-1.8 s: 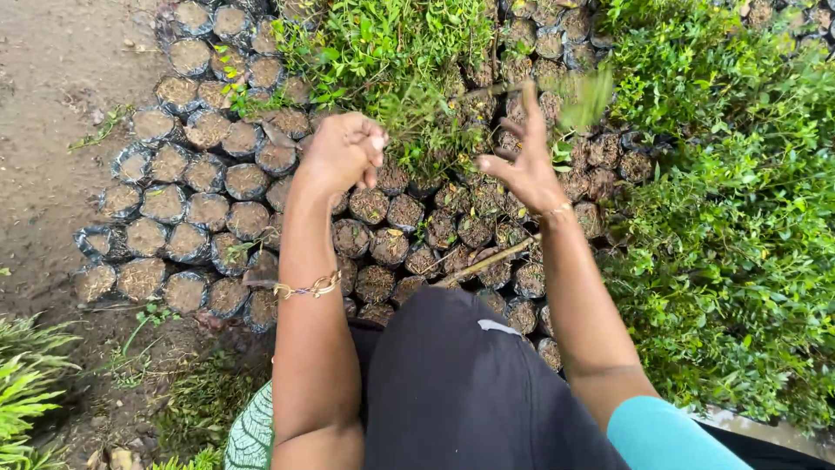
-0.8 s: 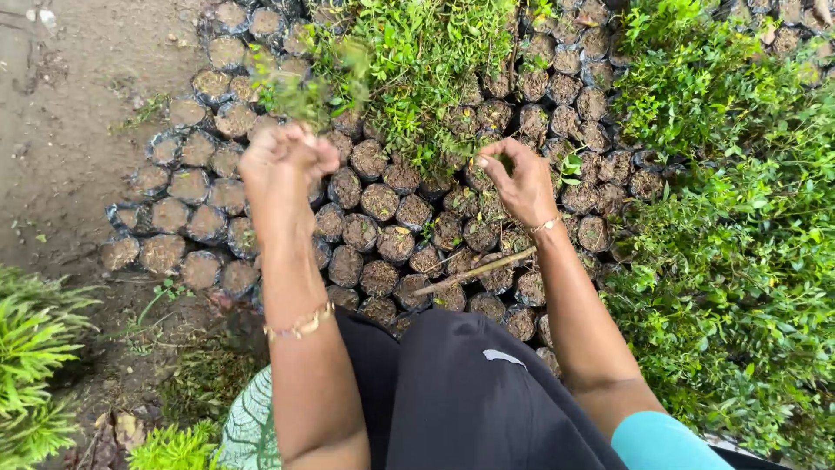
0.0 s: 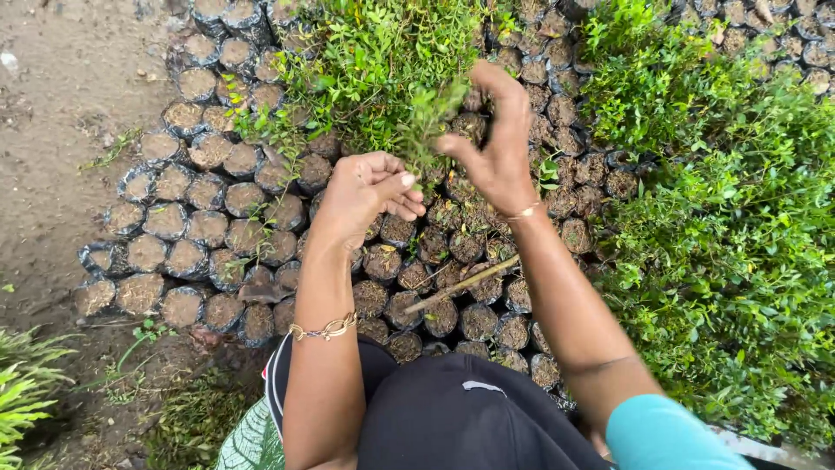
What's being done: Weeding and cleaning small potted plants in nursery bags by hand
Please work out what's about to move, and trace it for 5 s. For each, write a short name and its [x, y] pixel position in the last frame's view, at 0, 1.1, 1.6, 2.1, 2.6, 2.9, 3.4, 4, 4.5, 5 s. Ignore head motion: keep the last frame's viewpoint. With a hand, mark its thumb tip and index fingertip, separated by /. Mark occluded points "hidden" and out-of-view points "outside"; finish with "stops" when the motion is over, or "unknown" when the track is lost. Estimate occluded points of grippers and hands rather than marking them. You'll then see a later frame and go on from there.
bunch of green cuttings: [431, 124] [329, 51] [389, 65] [464, 150] [451, 126] [406, 103] [434, 91] [467, 130] [466, 153] [479, 180]
loose clump of leafy stems: hidden hidden [455, 141] [458, 214] stops
left hand: [408, 181]/[411, 181] [350, 130]/[352, 122] [373, 149]/[367, 138] [437, 187]/[444, 181] [434, 175]/[439, 167] [405, 150]/[401, 141] [423, 145]/[421, 133] [438, 170]/[441, 161] [442, 189]/[444, 187] [462, 197]/[464, 191]
right hand: [438, 141]/[468, 90] [383, 176]/[378, 133] [468, 153]/[462, 122] [519, 189]/[510, 175] [495, 131]/[488, 125] [464, 149]/[482, 127] [483, 137]/[481, 153] [471, 159]/[471, 170] [480, 173]/[471, 121] [499, 191]/[493, 186]

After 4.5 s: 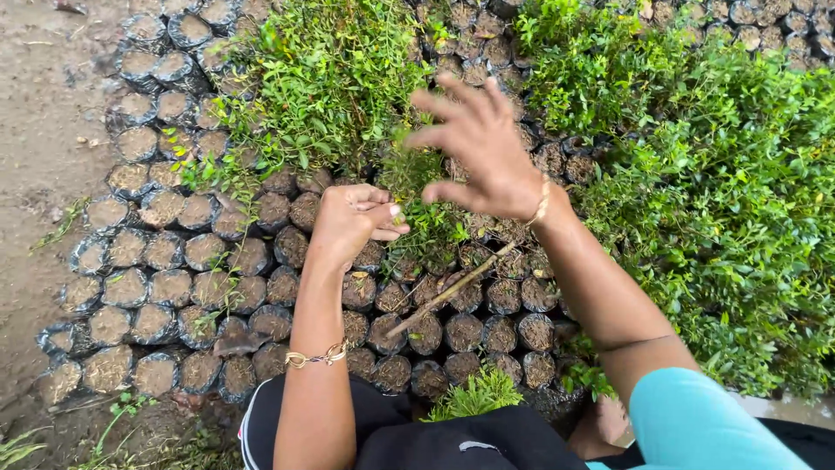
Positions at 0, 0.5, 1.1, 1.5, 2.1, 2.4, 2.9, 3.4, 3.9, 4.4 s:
bunch of green cuttings: [408, 172] [428, 196] [605, 90] [589, 96] [587, 96] hidden hidden hidden hidden hidden
bunch of green cuttings: hidden hidden hidden hidden [406, 179] [376, 193] [397, 168] [419, 145] [363, 132] [399, 156]
left hand: [392, 212]/[394, 210] [415, 215]/[417, 209] [394, 234]/[404, 219] [394, 218]/[404, 217] [379, 178]/[381, 179] [350, 166]/[354, 172] [350, 177]/[352, 166] [405, 192]/[410, 192] [353, 174]/[357, 172] [390, 195]/[393, 197]
right hand: [418, 196]/[402, 143] [450, 203]/[443, 199] [600, 133]/[596, 129] [583, 128]/[589, 133] [584, 126]/[589, 132] [542, 137]/[543, 113] [443, 173]/[447, 177] [431, 167]/[432, 168] [405, 232]/[406, 230] [408, 187]/[413, 186]

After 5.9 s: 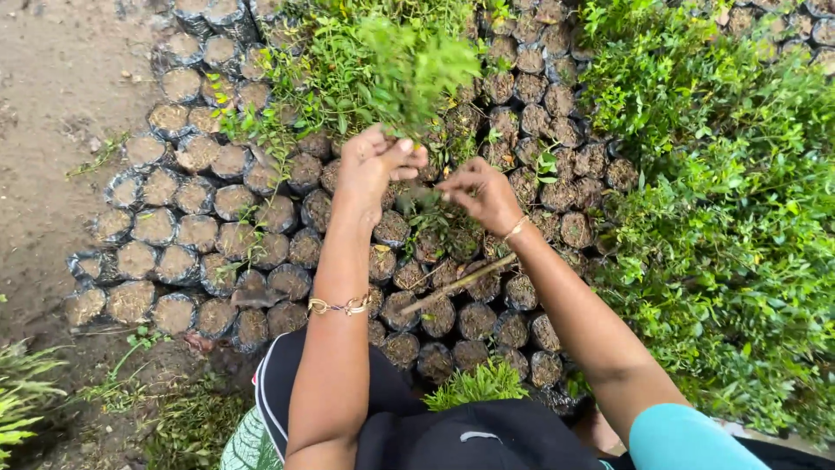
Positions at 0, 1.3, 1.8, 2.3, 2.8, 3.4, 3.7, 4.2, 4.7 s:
bunch of green cuttings: [417, 76] [499, 156] [683, 157] [665, 157] [647, 158] hidden hidden hidden hidden
bunch of green cuttings: hidden hidden hidden hidden [450, 210] [445, 129] [386, 122] [437, 126] [426, 124]
left hand: [405, 140]/[409, 133] [458, 197]/[468, 186] [447, 243]/[449, 229] [436, 219]/[447, 219] [446, 179]/[453, 144] [447, 159]/[437, 154] [399, 156]/[402, 148] [407, 161]/[413, 149] [410, 177]/[415, 168]
right hand: [449, 189]/[451, 194] [486, 191]/[491, 185] [633, 176]/[649, 193] [619, 192]/[634, 189] [615, 190]/[658, 173] [460, 155]/[466, 164] [441, 176]/[438, 174] [442, 174]/[446, 179] [428, 159]/[435, 162]

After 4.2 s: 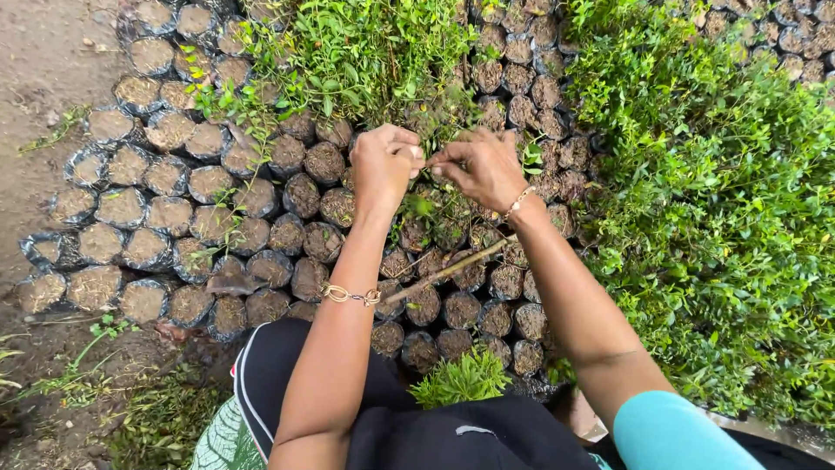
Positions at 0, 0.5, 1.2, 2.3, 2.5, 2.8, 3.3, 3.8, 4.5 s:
bunch of green cuttings: [437, 115] [426, 111] [432, 113] [376, 72] [403, 71] [434, 81] [448, 117] [484, 139] [567, 156]
left hand: [405, 149]/[412, 137] [408, 165]/[412, 157] [394, 161]/[399, 157] [372, 140]/[377, 135] [400, 132]/[406, 126] [423, 139]/[427, 140] [428, 167]/[434, 165] [435, 177]/[440, 183] [469, 215]/[459, 179]
right hand: [440, 164]/[443, 169] [427, 148]/[433, 151] [425, 166]/[431, 166] [481, 172]/[481, 171] [541, 154]/[535, 154] [430, 208]/[419, 195] [479, 173]/[472, 170] [450, 178]/[454, 179] [528, 148]/[535, 167]

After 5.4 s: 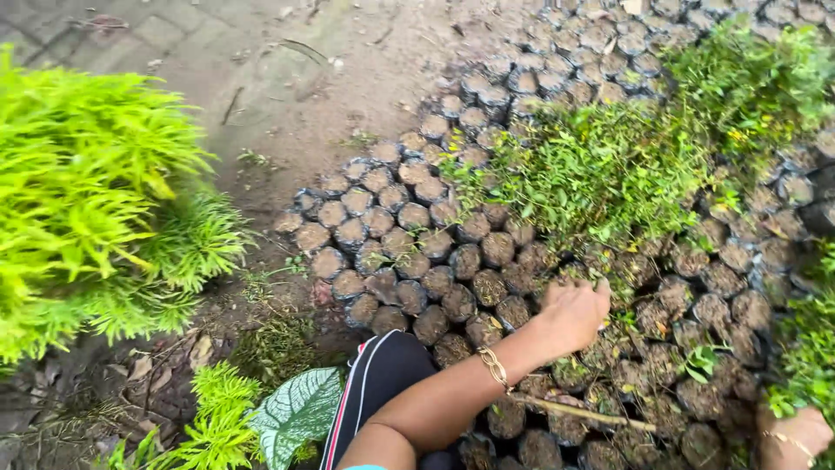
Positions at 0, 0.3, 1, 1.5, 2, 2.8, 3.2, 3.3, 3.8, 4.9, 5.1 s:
small bunch of broad-leaved cuttings: hidden hidden hidden hidden hidden [593, 307] [588, 298] [587, 296] [620, 278] [615, 294] [602, 252]
left hand: [575, 320]/[591, 296] [563, 301]/[580, 271] [568, 301]/[559, 269] [543, 295]/[543, 289] [577, 305]/[573, 309] [574, 289]/[578, 285] [540, 293]/[543, 295] [565, 298]/[569, 297] [581, 299]/[584, 294] [571, 310]/[580, 313] [575, 272]/[582, 269]
right hand: [774, 394]/[791, 426] [761, 390]/[797, 412] [820, 419]/[832, 408] [550, 342]/[565, 323] [584, 311]/[585, 320] [719, 360]/[717, 357] [677, 336]/[677, 337] [637, 322]/[634, 323] [601, 293]/[598, 290] [614, 317]/[624, 309] [594, 367]/[599, 367]

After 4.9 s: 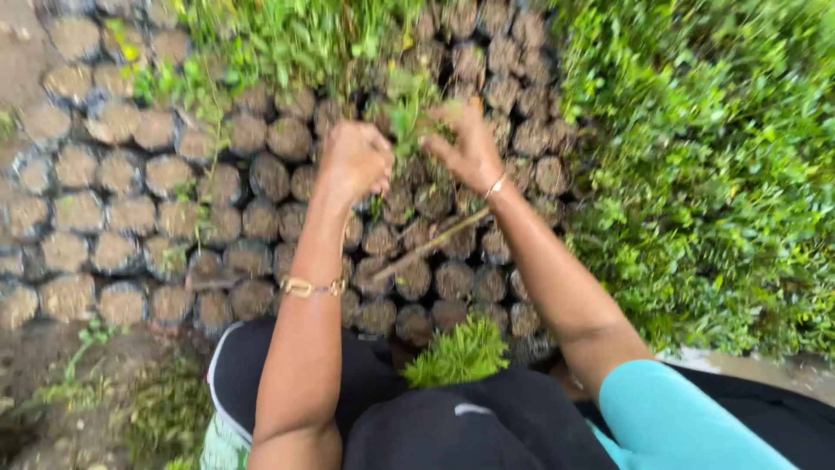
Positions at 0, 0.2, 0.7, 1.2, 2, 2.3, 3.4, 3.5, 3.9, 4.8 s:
wooden stick: [434, 243] [434, 243] [683, 148] [679, 120] [670, 109] [675, 14] [642, 16] [626, 37] [588, 66] [614, 102]
small bunch of broad-leaved cuttings: [407, 107] [362, 73] [323, 53] [351, 34] [360, 33] [390, 42] [417, 42] [429, 46] [423, 51] [461, 63]
left hand: [383, 154]/[392, 150] [355, 114]/[359, 105] [330, 102]/[330, 90] [355, 96]/[353, 87] [360, 94]/[363, 78] [377, 102]/[379, 93] [400, 102]/[408, 90] [406, 106]/[415, 93] [406, 108]/[410, 98] [441, 123]/[447, 113]
right hand: [420, 131]/[423, 117] [436, 187]/[440, 185] [620, 140]/[613, 127] [619, 128]/[633, 135] [620, 120]/[645, 125] [605, 43]/[626, 39] [581, 55]/[604, 51] [575, 72]/[594, 68] [544, 88]/[550, 95] [597, 110]/[606, 113]

